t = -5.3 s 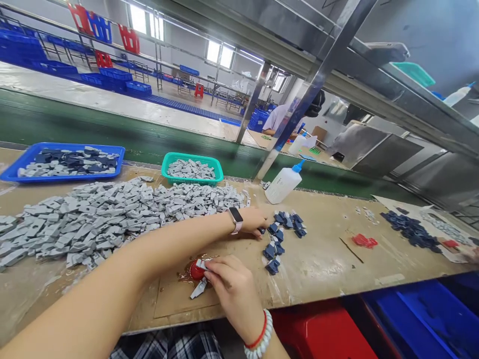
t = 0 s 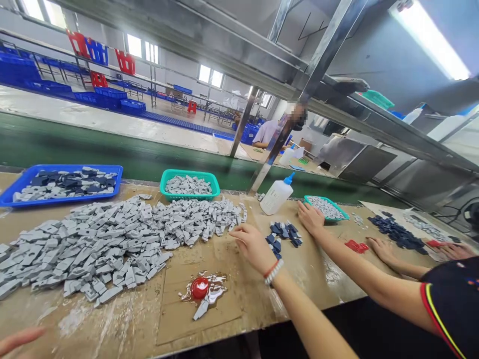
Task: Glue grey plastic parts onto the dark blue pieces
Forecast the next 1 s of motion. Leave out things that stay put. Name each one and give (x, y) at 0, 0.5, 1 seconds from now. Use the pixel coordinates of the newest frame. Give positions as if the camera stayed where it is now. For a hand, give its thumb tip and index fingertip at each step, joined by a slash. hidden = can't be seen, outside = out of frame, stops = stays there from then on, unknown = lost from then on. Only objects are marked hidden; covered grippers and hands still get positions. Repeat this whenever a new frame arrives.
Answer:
right hand: (238, 241)/(228, 239) (233, 224)/(235, 225) (325, 280)/(306, 260)

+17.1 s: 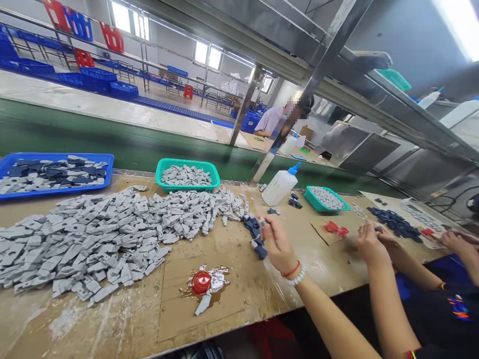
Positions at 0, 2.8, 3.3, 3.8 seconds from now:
right hand: (262, 224)/(253, 219) (278, 224)/(269, 238) unknown

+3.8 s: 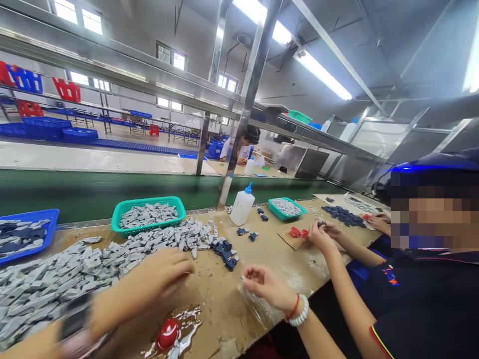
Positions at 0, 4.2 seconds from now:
left hand: (182, 274)/(189, 279) (181, 268)/(185, 262)
right hand: (241, 281)/(243, 282) (240, 253)/(239, 255)

